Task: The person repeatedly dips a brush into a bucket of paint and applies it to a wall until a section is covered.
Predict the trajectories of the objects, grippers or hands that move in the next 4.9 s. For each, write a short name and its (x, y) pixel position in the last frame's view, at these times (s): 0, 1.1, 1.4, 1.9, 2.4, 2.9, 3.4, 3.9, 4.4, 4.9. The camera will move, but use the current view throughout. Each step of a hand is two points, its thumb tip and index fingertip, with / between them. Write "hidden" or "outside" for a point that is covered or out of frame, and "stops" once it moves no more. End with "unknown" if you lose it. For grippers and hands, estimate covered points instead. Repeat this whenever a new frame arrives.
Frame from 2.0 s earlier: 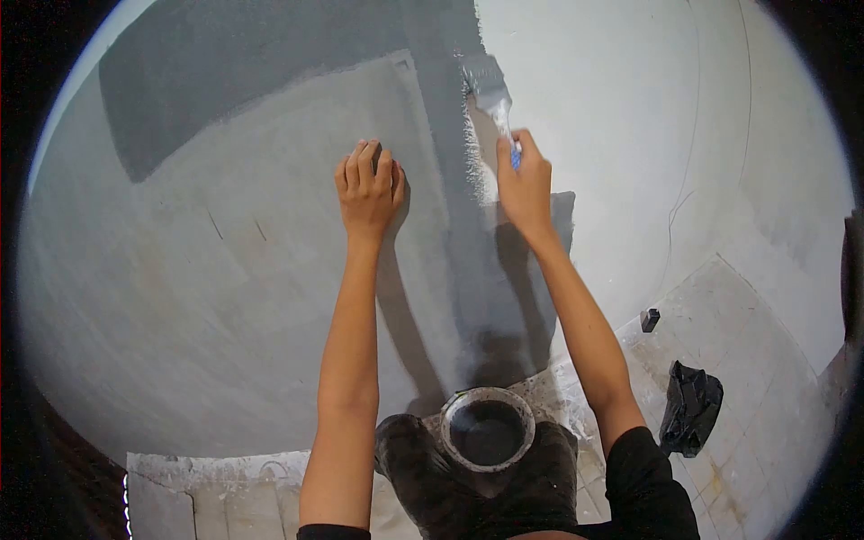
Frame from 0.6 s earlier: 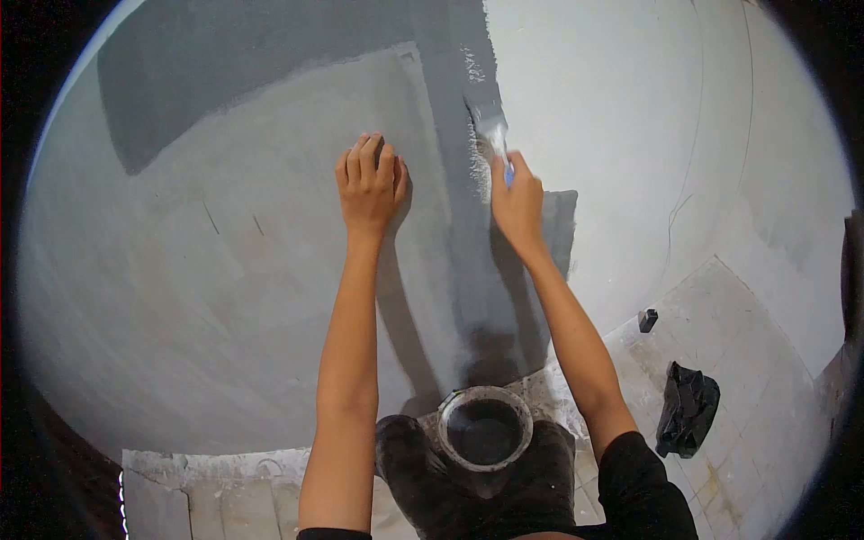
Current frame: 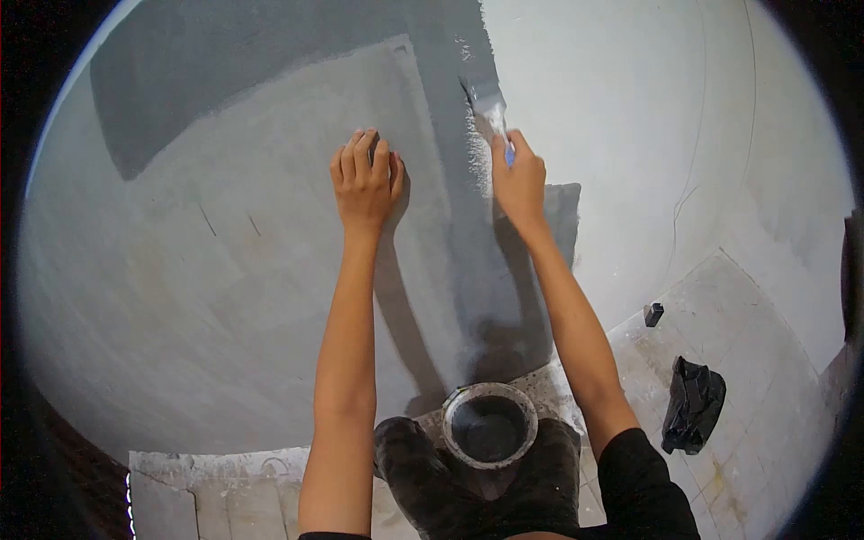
paint brush with blue and white handle: (493, 113) (490, 129) (492, 158) (504, 226) (499, 151) (509, 231) (512, 169) (514, 170) (511, 169) (501, 182)
right hand: (496, 137)/(501, 138) (492, 159)/(495, 165) (492, 186)/(496, 202) (509, 254)/(514, 266) (509, 180)/(515, 199) (522, 259)/(525, 273) (517, 202)/(517, 202) (516, 203)/(518, 202) (512, 203)/(515, 197) (508, 213)/(511, 211)

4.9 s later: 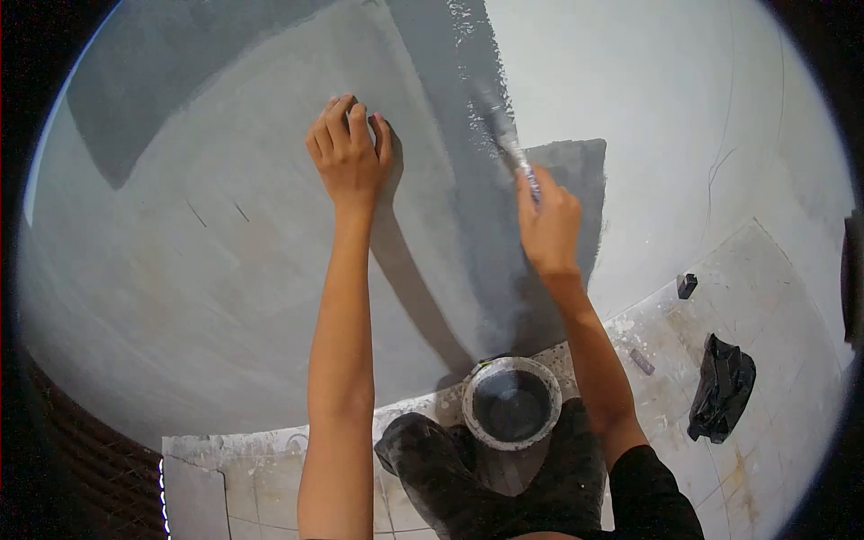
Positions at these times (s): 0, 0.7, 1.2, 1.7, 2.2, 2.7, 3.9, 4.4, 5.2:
paint brush with blue and white handle: (508, 139) (512, 140) (532, 134) (527, 146) (506, 163) (492, 184) (545, 116) (528, 107) (515, 181)
right hand: (518, 175)/(522, 172) (530, 175)/(534, 169) (544, 171)/(547, 168) (538, 184)/(544, 181) (527, 195)/(533, 191) (520, 208)/(523, 202) (570, 156)/(575, 152) (554, 152)/(560, 143) (548, 198)/(555, 189)

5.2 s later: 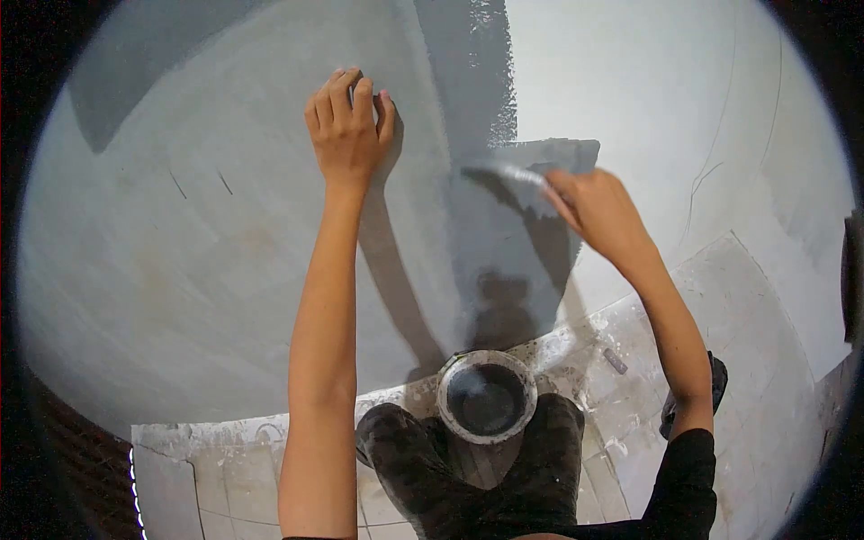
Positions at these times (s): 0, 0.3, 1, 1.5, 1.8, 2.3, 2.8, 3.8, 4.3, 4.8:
paint brush with blue and white handle: (516, 171) (535, 125) (517, 165) (519, 166) (539, 163) (542, 159) (527, 186) (530, 196) (530, 175) (533, 164)
right hand: (548, 192)/(554, 183) (564, 151)/(574, 149) (550, 184)/(558, 180) (547, 189)/(557, 189) (567, 183)/(575, 187) (567, 171)/(576, 169) (554, 192)/(560, 192) (553, 204)/(564, 210) (554, 195)/(567, 201) (557, 184)/(572, 195)

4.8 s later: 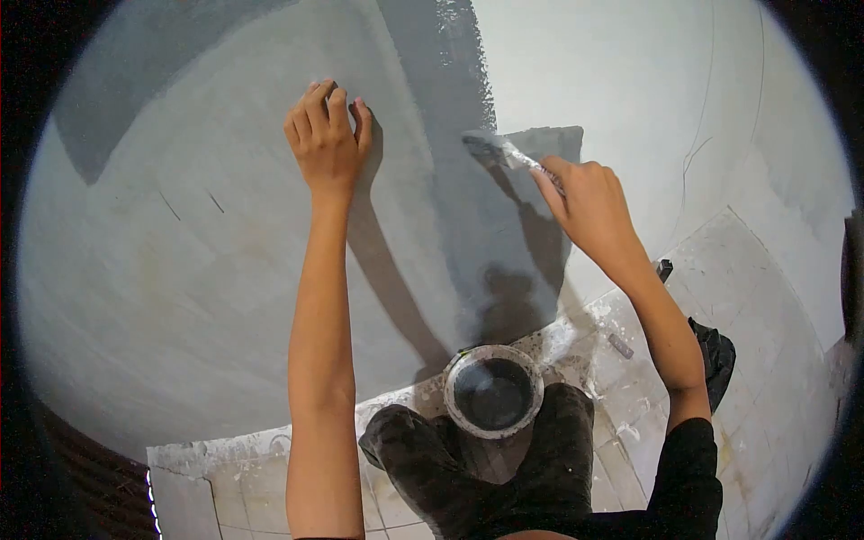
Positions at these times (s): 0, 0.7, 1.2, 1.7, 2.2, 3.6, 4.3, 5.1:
paint brush with blue and white handle: (512, 155) (525, 155) (525, 126) (528, 165) (519, 150) (500, 391) (492, 400) (500, 397)
left hand: (354, 100)/(343, 93) (356, 100)/(342, 89) (355, 101)/(343, 92) (353, 101)/(342, 93) (353, 101)/(343, 92) (486, 336)/(477, 326) (479, 350)/(466, 340) (463, 342)/(450, 337)
right hand: (537, 173)/(554, 183) (545, 176)/(559, 185) (550, 149)/(558, 153) (546, 164)/(559, 166) (544, 165)/(553, 168) (511, 393)/(513, 388) (495, 401)/(497, 396) (514, 393)/(520, 402)

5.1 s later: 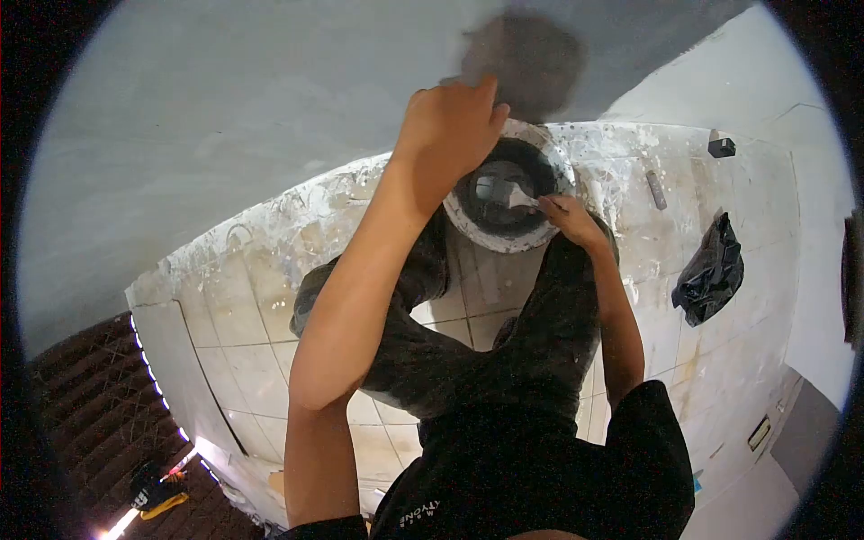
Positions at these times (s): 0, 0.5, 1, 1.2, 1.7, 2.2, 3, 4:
paint brush with blue and white handle: (517, 197) (601, 157) hidden hidden hidden hidden hidden hidden
left hand: (504, 110)/(481, 96) (475, 19)/(454, 3) outside outside outside (497, 0)/outside (524, 8)/outside (516, 12)/outside
right hand: (539, 199)/(540, 212) (625, 195)/(604, 204) unknown

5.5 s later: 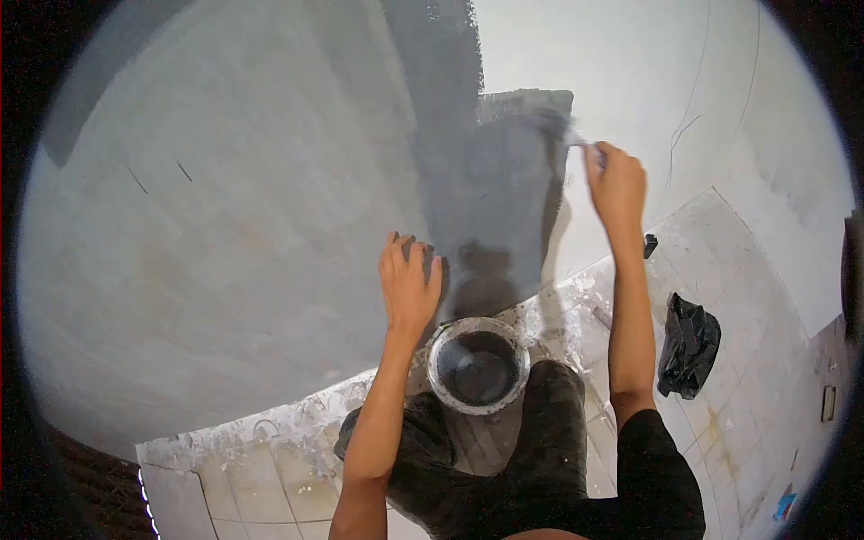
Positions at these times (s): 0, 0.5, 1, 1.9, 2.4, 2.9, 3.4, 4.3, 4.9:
paint brush with blue and white handle: (567, 134) (494, 146) (512, 162) (470, 361) (473, 378) (497, 354) (544, 178) (557, 118) (588, 122)
left hand: (436, 261)/(424, 249) (443, 260)/(432, 247) (442, 263)/(430, 250) (440, 322)/(433, 317) (443, 316)/(430, 304) (417, 293)/(403, 296) (454, 296)/(445, 290) (455, 298)/(444, 292) (448, 299)/(436, 296)
right hand: (587, 145)/(595, 149) (524, 162)/(528, 169) (538, 180)/(542, 180) (480, 365)/(483, 360) (479, 373)/(485, 374) (518, 357)/(510, 373) (568, 204)/(566, 206) (582, 136)/(589, 132) (596, 142)/(610, 150)

